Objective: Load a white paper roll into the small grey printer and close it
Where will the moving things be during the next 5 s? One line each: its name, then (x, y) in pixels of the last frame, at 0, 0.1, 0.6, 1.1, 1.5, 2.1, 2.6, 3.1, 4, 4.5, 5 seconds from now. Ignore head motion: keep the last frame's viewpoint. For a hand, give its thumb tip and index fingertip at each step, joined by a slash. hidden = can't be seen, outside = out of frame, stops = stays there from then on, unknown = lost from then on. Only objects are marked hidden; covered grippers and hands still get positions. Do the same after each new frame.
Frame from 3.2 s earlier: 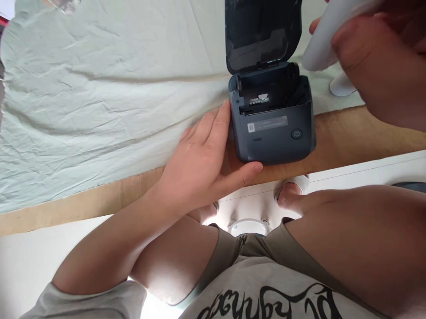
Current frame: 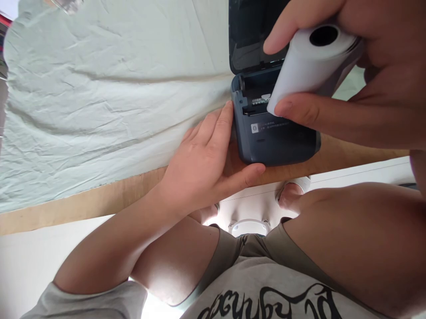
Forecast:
small grey printer: (275, 120) (275, 119) (275, 120) (276, 120) (276, 119) (276, 118) (275, 118) (277, 117) (274, 117) (276, 117) (276, 111)
white paper roll: (310, 71) (311, 67) (281, 83) (277, 88) (278, 85) (274, 88) (270, 81) (279, 73) (266, 105) (272, 107) (272, 122)
left hand: (263, 169)/(240, 104) (265, 169)/(236, 105) (268, 171)/(239, 104) (266, 170)/(239, 105) (266, 169)/(243, 105) (265, 169)/(240, 106) (266, 169)/(239, 105) (265, 169)/(241, 106) (260, 166)/(261, 118) (260, 164)/(260, 128) (257, 164)/(258, 126)

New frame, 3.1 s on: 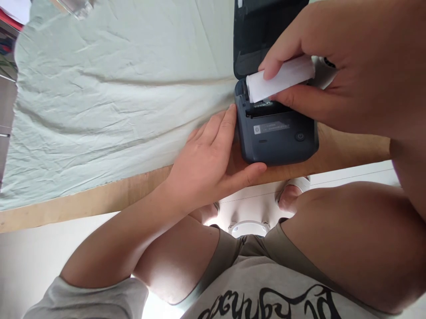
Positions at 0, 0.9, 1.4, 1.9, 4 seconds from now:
white paper roll: (280, 79) (267, 108) (272, 110) (273, 124) (278, 121)
left hand: (266, 168)/(244, 109) (261, 165)/(262, 120) (261, 163)/(261, 130) (259, 163)/(259, 127) (258, 164)/(259, 109)
right hand: (299, 68)/(266, 69) (292, 118)/(284, 119) unknown

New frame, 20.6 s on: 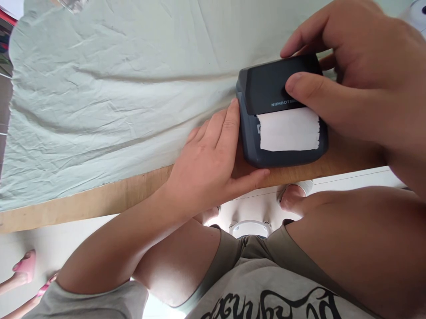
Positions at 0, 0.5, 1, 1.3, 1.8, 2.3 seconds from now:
left hand: (273, 176)/(247, 106) (272, 175)/(245, 108) (268, 173)/(244, 109) (267, 172)/(245, 107) (265, 171)/(243, 107) (262, 169)/(248, 109)
right hand: (303, 72)/(281, 59) (300, 63)/(287, 60) (292, 69)/(286, 62) (295, 67)/(287, 60) (294, 68)/(284, 62) (303, 56)/(291, 66)

